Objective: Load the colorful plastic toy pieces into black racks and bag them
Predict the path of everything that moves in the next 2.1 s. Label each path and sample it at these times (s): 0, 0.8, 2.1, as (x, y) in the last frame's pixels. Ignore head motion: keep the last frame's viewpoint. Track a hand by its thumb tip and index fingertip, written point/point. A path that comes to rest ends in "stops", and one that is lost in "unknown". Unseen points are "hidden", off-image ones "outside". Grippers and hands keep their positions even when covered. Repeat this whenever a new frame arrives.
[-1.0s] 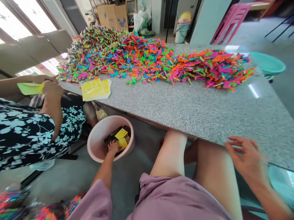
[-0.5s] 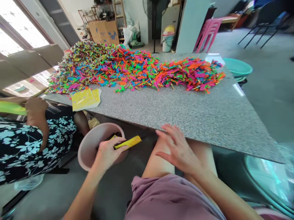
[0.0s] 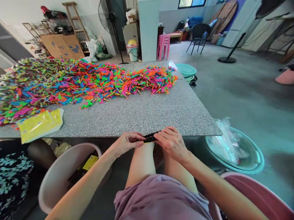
black plastic grid rack: (151, 137) (151, 121) (157, 122)
left hand: (144, 143)/(146, 140) (144, 121)/(139, 113) (149, 123)/(146, 116)
right hand: (155, 138)/(155, 138) (165, 127)/(161, 116) (179, 122)/(181, 117)

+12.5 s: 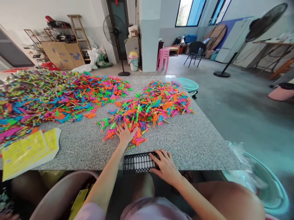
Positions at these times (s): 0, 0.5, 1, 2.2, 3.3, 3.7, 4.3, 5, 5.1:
black plastic grid rack: (141, 163) (123, 159) (125, 155) (152, 154) (160, 152) (159, 152) (160, 152) (162, 151) (163, 151)
smaller heap of colorful toy pieces: (149, 109) (150, 110) (152, 108) (155, 107) stops
pink and orange toy piece: hidden hidden hidden (181, 141) (151, 152) (141, 156) (141, 155) (142, 156) (142, 157)
orange and pink toy piece: hidden hidden hidden hidden (183, 136) (183, 136) (188, 134) (150, 145) (147, 145)
left hand: (136, 128)/(124, 123) (156, 132)/(142, 128) (181, 134)/(166, 127) (163, 164)/(159, 150) (173, 173)/(175, 163) (173, 172)/(173, 160) (148, 161)/(146, 160) stops
right hand: (150, 169)/(149, 155) (136, 169)/(136, 156) (135, 166)/(135, 150) (178, 155)/(177, 151) (148, 165)/(157, 153) (150, 161)/(156, 149) (193, 140)/(189, 138) (146, 149)/(146, 146) (145, 149)/(144, 146)

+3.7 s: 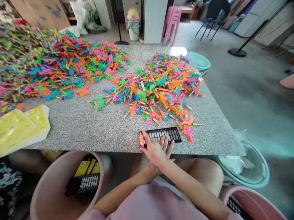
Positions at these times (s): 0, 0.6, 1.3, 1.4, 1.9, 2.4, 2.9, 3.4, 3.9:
black plastic grid rack: (161, 136) (161, 136) (164, 135) (164, 136) (164, 133) (167, 135) stops
pink and orange toy piece: (142, 140) (141, 139) (142, 140) (142, 141) (142, 136) (145, 132) (145, 135) stops
orange and pink toy piece: (189, 120) (192, 119) (151, 128) (147, 128) (143, 133) (145, 132) (146, 135) stops
pink and orange toy piece: (188, 133) (188, 133) (188, 133) (188, 133) (188, 133) (190, 139) (183, 129) (145, 138) (148, 137)
left hand: (173, 155)/(175, 145) (148, 145)/(146, 144) (147, 146)/(146, 144) (147, 146)/(146, 144) (148, 146)/(146, 143) (148, 139)/(151, 131) (147, 143)/(151, 135) (145, 144)/(149, 136) (149, 140)/(152, 135)
right hand: (150, 145)/(158, 134) (198, 125)/(194, 123) (146, 132)/(147, 129) (145, 132)/(144, 129) (146, 134)/(142, 128) (195, 134)/(189, 134) (186, 135)/(184, 130) (150, 144)/(148, 140) (155, 142)/(152, 134)

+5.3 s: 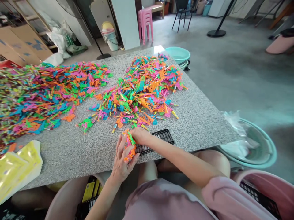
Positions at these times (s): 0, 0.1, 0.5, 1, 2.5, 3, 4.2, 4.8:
pink and orange toy piece: (168, 112) (168, 112) (170, 110) (150, 139) (136, 141) (137, 145) (137, 145) (134, 146)
blue toy piece: hidden hidden hidden (168, 102) (168, 102) (168, 102) (140, 145) (137, 146)
orange toy piece: hidden hidden hidden hidden hidden hidden (162, 109) (167, 114)
left hand: (136, 153)/(135, 147) (135, 152)/(136, 147) (135, 152)/(137, 148) (134, 153)/(138, 146) (135, 152)/(137, 146) (134, 150)/(136, 143) (140, 148)/(140, 141) (135, 153)/(136, 144)
right hand: (133, 139)/(131, 139) (132, 139)/(130, 140) (171, 116)/(173, 112) (144, 152)/(143, 151) (138, 138)/(136, 137) (166, 110)/(162, 108) (148, 144)/(145, 140) (177, 117)/(172, 114)

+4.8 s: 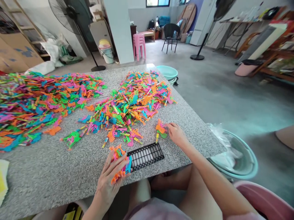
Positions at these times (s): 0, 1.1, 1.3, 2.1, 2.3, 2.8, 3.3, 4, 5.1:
blue toy piece: (129, 164) (128, 165) (128, 165) (130, 164) (129, 165) (128, 167) (127, 169) (126, 167) (124, 170)
green and pink toy piece: (163, 132) (158, 132) (159, 132) (162, 135) (139, 149) (128, 154) (126, 154) (126, 158) (124, 161)
orange toy piece: (159, 126) (113, 97) hidden hidden hidden hidden hidden hidden hidden
pink and green toy piece: hidden hidden hidden hidden hidden hidden hidden (142, 143) (128, 164)
right hand: (169, 129)/(164, 126) (128, 115)/(131, 104) (137, 119)/(139, 113) (154, 143)/(156, 143) (133, 154)/(134, 152) (130, 154)/(125, 152) (128, 154)/(125, 153) (143, 156)/(143, 153) (136, 168)/(133, 165)

